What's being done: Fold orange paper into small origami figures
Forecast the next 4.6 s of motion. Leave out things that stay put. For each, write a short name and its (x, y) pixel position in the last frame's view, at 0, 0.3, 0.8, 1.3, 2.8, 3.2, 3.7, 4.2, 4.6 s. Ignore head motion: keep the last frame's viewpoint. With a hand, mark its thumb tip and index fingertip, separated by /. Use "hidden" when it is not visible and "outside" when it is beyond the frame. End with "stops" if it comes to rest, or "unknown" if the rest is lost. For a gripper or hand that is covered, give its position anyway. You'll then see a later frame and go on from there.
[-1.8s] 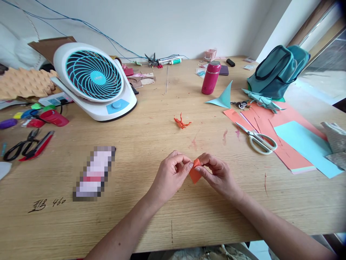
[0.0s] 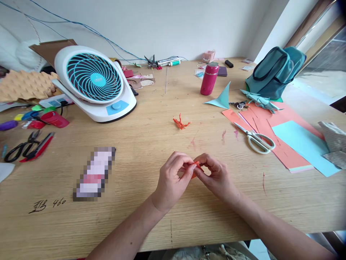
right hand: (193, 167)/(196, 170) (193, 167)/(196, 171) (192, 166)/(195, 171) (192, 168)/(194, 167) (200, 166)/(196, 162) (200, 165)/(197, 163) (205, 167)/(195, 161) (202, 167)/(193, 158) (201, 165)/(193, 159)

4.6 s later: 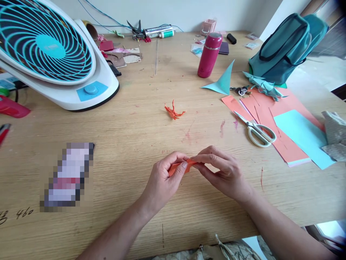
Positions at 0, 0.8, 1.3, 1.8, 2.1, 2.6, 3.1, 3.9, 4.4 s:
orange folded paper: (185, 166) (182, 169) (183, 180) (181, 184) (181, 185) (185, 186) (186, 178) (189, 173) (189, 179)
left hand: (188, 162)/(192, 164) (190, 165)/(189, 167) (188, 164)/(190, 172) (189, 165)/(188, 174) (184, 171)/(189, 172) (189, 176)/(194, 168) (183, 172)/(193, 158) (185, 169)/(192, 156) (188, 168)/(191, 155)
right hand: (198, 165)/(188, 160) (196, 167)/(196, 166) (195, 172)/(188, 170) (195, 173)/(186, 171) (195, 172)/(188, 174) (198, 171)/(190, 174) (195, 173)/(190, 176) (195, 163)/(194, 166) (192, 162)/(194, 165)

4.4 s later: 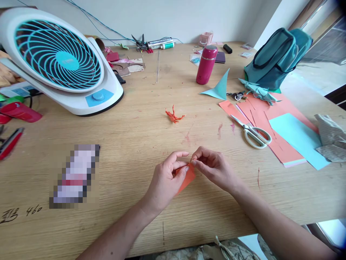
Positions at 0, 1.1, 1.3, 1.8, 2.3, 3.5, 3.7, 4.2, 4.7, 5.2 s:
orange folded paper: (188, 178) (187, 172) (186, 176) (185, 174) (184, 173) (184, 153) (178, 160) (178, 163) (183, 163) (184, 168)
left hand: (187, 168)/(189, 155) (180, 154)/(183, 165) (191, 164)/(184, 169) (185, 159)/(183, 168) (178, 151)/(181, 160) (182, 153)/(185, 159) (182, 157)/(181, 165) (180, 155)/(178, 151) (183, 157)/(180, 165) (182, 158)/(185, 157)
right hand: (191, 161)/(192, 165) (183, 167)/(191, 171) (180, 173)/(190, 175) (181, 172)/(191, 177) (179, 173)/(191, 177) (191, 161)/(182, 147) (186, 171)/(181, 147) (190, 169)/(181, 159) (182, 167)/(186, 159) (182, 173)/(190, 180)

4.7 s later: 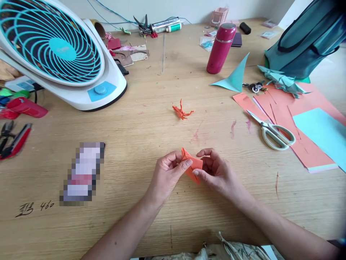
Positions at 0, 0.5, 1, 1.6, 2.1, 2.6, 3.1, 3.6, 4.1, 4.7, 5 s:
orange folded paper: (192, 166) (194, 172) (198, 167) (193, 168) (196, 170) (197, 169) (195, 169) (193, 169) (191, 167) (195, 175) (198, 177)
left hand: (194, 160)/(190, 168) (192, 161)/(195, 161) (194, 160)/(196, 161) (188, 159)/(184, 149) (194, 163)/(190, 153) (192, 163)/(190, 155) (193, 165)/(198, 166) (197, 167)/(192, 162) (194, 163)/(189, 154) (198, 171)/(195, 159) (199, 177)/(197, 158)
right hand: (192, 171)/(196, 161) (191, 176)/(200, 184) (197, 163)/(203, 177) (201, 170)/(193, 161) (203, 164)/(199, 167) (203, 162)/(203, 166) (201, 162)/(203, 167) (198, 168)/(204, 167) (197, 168)/(200, 167) (195, 170)/(201, 171) (204, 157)/(206, 171)

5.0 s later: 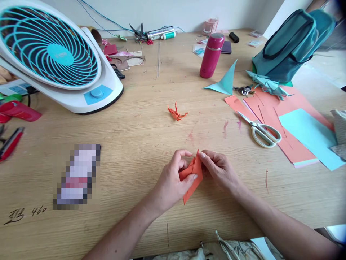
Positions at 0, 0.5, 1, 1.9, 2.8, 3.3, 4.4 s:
orange folded paper: (193, 175) (189, 168) (192, 171) (200, 167) (196, 166) (194, 170) (198, 166)
left hand: (194, 175)/(192, 157) (194, 165)/(187, 156) (197, 167)/(188, 159) (186, 173)/(197, 161) (190, 168)/(192, 168) (191, 168)/(188, 161) (194, 167)/(190, 171)
right hand: (198, 155)/(201, 169) (191, 166)/(196, 170) (193, 163)/(196, 170) (200, 154)/(202, 163) (197, 160)/(199, 164) (195, 164)/(197, 168) (197, 161)/(197, 166)

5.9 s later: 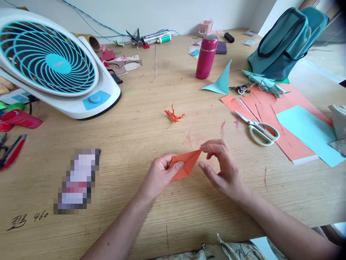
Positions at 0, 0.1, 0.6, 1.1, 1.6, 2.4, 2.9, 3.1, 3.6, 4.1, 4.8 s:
orange folded paper: (185, 163) (185, 163) (185, 167) (184, 169) (183, 170) (186, 171) (187, 170) (187, 169) (188, 168) (192, 168) (192, 168)
left hand: (186, 163)/(187, 163) (187, 163)/(187, 162) (193, 172)/(190, 167) (187, 176)/(188, 172) (183, 176)/(190, 171) (182, 172)/(187, 172) (186, 180)/(186, 182) (184, 178)/(185, 182) (185, 175)/(185, 180) (188, 175)/(189, 179) (189, 173)/(188, 179)
right hand: (200, 163)/(199, 151) (196, 172)/(193, 162) (196, 177)/(189, 179) (195, 179)/(189, 180) (193, 177)/(190, 178) (189, 180)/(189, 184) (191, 178)/(191, 182) (192, 177)/(191, 180) (195, 174)/(194, 177) (208, 172)/(203, 170) (203, 171)/(203, 173)

